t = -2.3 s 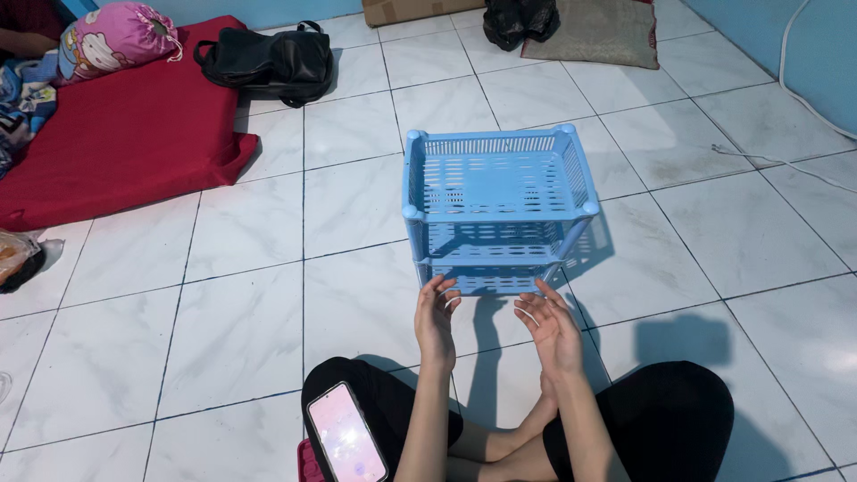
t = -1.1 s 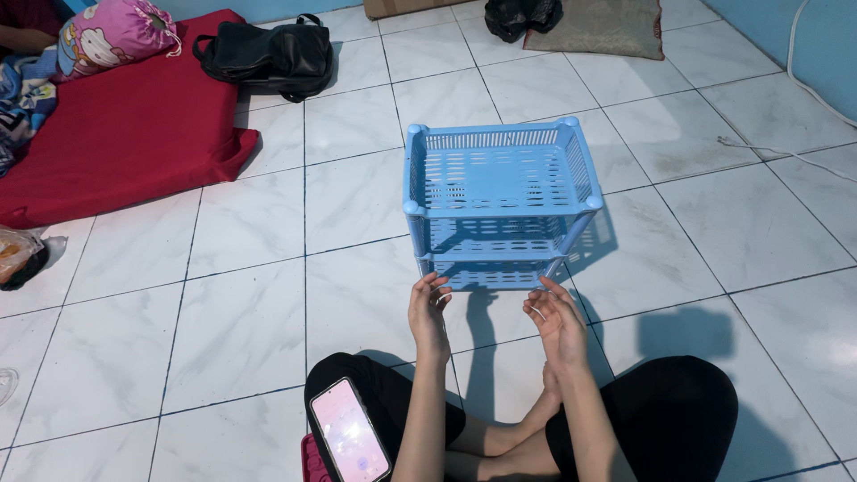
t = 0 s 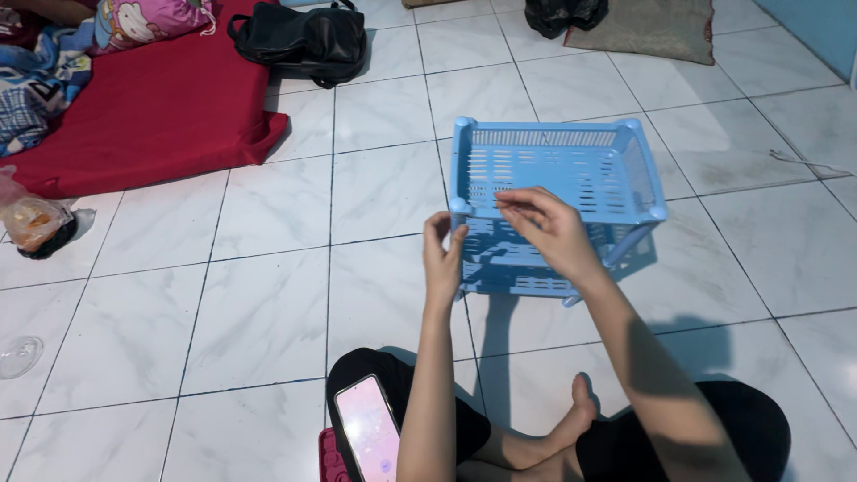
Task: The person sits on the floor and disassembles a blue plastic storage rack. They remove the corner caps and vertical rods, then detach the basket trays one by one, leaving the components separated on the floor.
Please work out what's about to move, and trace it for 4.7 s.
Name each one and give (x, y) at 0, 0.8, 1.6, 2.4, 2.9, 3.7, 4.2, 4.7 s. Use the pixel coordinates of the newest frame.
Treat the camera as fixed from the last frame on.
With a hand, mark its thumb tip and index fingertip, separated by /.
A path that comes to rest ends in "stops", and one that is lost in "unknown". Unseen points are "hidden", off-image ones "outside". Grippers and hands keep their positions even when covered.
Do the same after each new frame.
left hand: (464, 225)/(452, 215) (472, 216)/(470, 212) (470, 217)/(468, 214) (370, 399)/(338, 383) (382, 446)/(347, 429) (385, 447)/(347, 424) (374, 445)/(345, 423) (341, 376)/(322, 355)
right hand: (507, 216)/(498, 197) (466, 203)/(464, 187) (468, 211)/(459, 186) (470, 208)/(451, 187) (453, 209)/(445, 189) (454, 207)/(449, 188) (454, 206)/(451, 188) (466, 206)/(452, 188)

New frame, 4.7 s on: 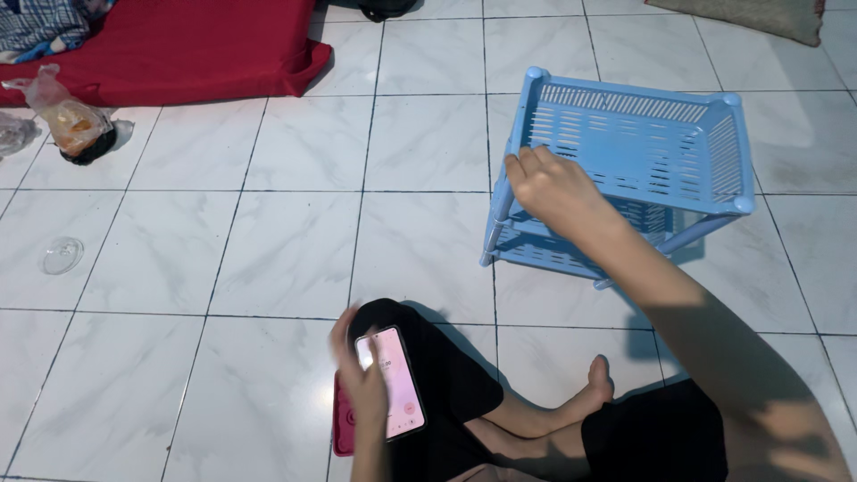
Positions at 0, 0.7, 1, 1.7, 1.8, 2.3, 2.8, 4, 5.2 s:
blue plastic storage rack: (616, 178) (625, 183) (624, 179) (622, 178) (621, 178) (620, 179) (594, 166) (585, 160) (566, 155)
small blue corner cap: hidden hidden (518, 166) (519, 159) (519, 158) (588, 146) (765, 247) (584, 294) (401, 180)
left hand: (373, 334)/(355, 310) (522, 186)/(515, 174) (520, 185)/(515, 176) (522, 185)/(517, 179) (521, 185)/(516, 179) (520, 185)/(514, 178) (492, 184)/(485, 186) (482, 184)/(473, 181) (558, 195)/(539, 188)
right hand: (529, 179)/(517, 157) (526, 182)/(516, 162) (522, 178)/(512, 159) (522, 176)/(516, 160) (522, 177)/(516, 158) (588, 177)/(585, 150) (755, 262)/(759, 247) (574, 307)/(572, 294) (410, 200)/(419, 176)

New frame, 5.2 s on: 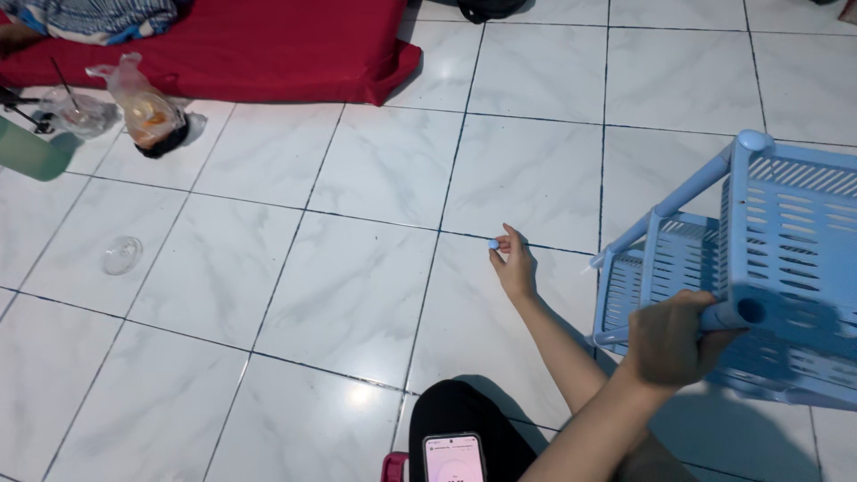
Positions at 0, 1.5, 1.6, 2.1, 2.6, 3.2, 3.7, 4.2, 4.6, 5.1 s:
blue plastic storage rack: (757, 268) outside outside (839, 294) (834, 287) (851, 298) outside outside stops
small blue corner cap: (494, 245) (509, 267) stops
left hand: (744, 330)/(705, 305) (709, 302)/(681, 292) (697, 298)/(670, 287) (687, 294)/(656, 292) (687, 293)/(658, 290) (695, 298)/(661, 293) (719, 305)/(684, 298) stops
right hand: (491, 250)/(505, 225) (726, 412)/(731, 398) outside outside outside outside outside outside outside outside

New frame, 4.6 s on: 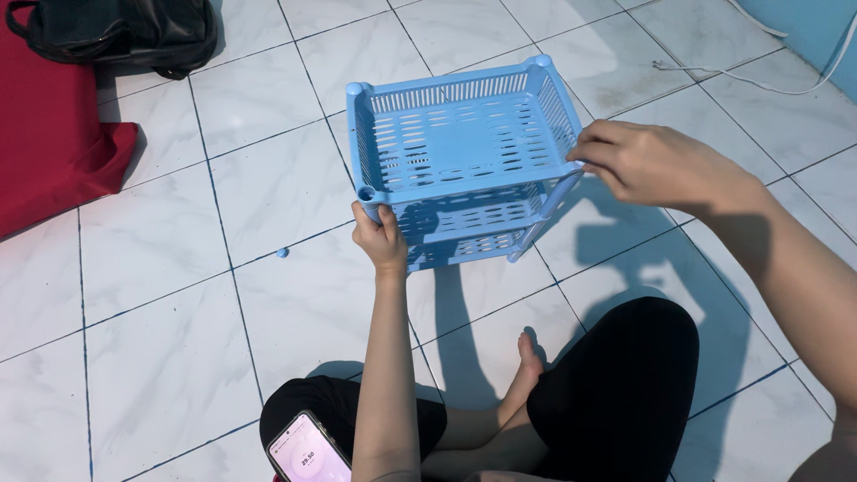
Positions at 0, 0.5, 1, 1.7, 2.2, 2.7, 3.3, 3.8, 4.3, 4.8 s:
blue plastic storage rack: (463, 161) (464, 162) (464, 162) (466, 161) (467, 160) (467, 162) (468, 160) (473, 164) (485, 168) (464, 173)
small blue corner cap: (577, 162) (576, 160) (580, 159) (584, 156) (586, 157) (588, 157) (593, 156) (543, 220) (433, 316) (342, 312)
left hand: (382, 201)/(379, 208) (384, 202)/(380, 209) (385, 201)/(381, 209) (384, 202)/(380, 208) (385, 202)/(381, 209) (385, 200)/(381, 210) (385, 201)/(380, 206) (391, 203)/(383, 200) (406, 207)/(394, 197) (428, 205)/(409, 194)
right hand: (588, 171)/(574, 156) (591, 176)/(575, 149) (589, 182)/(578, 152) (586, 179)/(577, 145) (590, 174)/(583, 147) (593, 171)/(585, 144) (592, 174)/(592, 144) (541, 237)/(541, 205) (438, 324)/(432, 308) (349, 320)/(343, 307)

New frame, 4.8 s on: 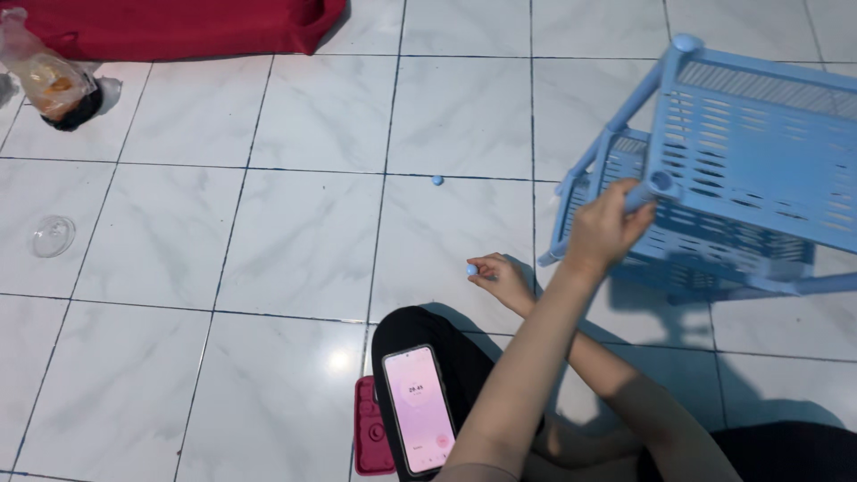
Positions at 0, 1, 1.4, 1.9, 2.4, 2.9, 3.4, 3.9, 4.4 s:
blue plastic storage rack: (730, 187) (668, 165) (669, 166) (685, 171) (746, 170) (772, 192) (751, 190) (743, 187) (752, 191)
small blue corner cap: (471, 269) (451, 176) (453, 176) (446, 187) stops
left hand: (653, 205)/(635, 185) (663, 213)/(638, 194) (659, 212)/(635, 194) (651, 208)/(631, 195) (652, 201)/(627, 181) (633, 193)/(617, 182) (615, 193)/(600, 185) stops
right hand: (472, 278)/(471, 264) (447, 183)/(455, 172) (445, 187)/(458, 169) (453, 202)/(471, 175) (494, 275)/(489, 260) (511, 323)/(509, 310) (627, 351)/(623, 331) outside outside

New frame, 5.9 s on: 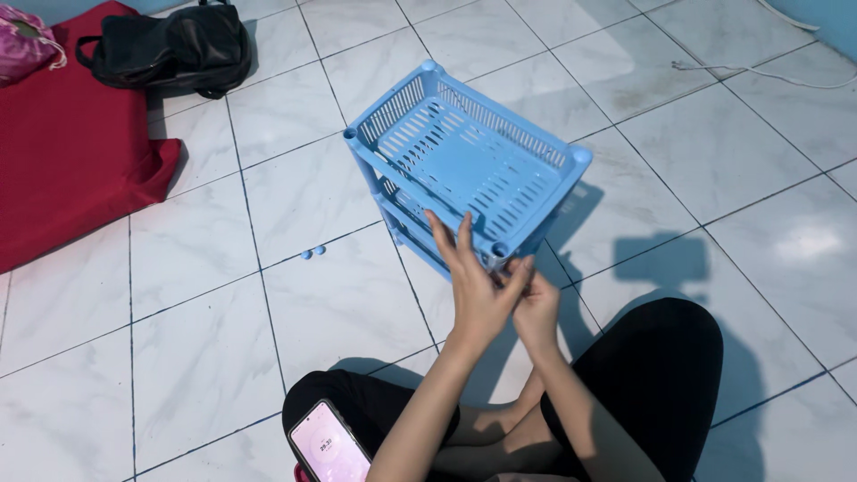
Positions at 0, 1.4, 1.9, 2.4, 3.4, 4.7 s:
small blue corner cap: (583, 157) (583, 157) (583, 157) (537, 207) (538, 205) (399, 333)
left hand: (529, 262)/(463, 213) (446, 250)/(422, 235) (429, 247)/(426, 243) (428, 246)/(425, 241) (427, 246)/(425, 245) (447, 251)/(441, 251)
right hand: (505, 276)/(503, 263) (504, 285)/(500, 274) (543, 240)/(532, 196) (543, 223)/(532, 202) (542, 216)/(530, 196) (403, 339)/(399, 328)

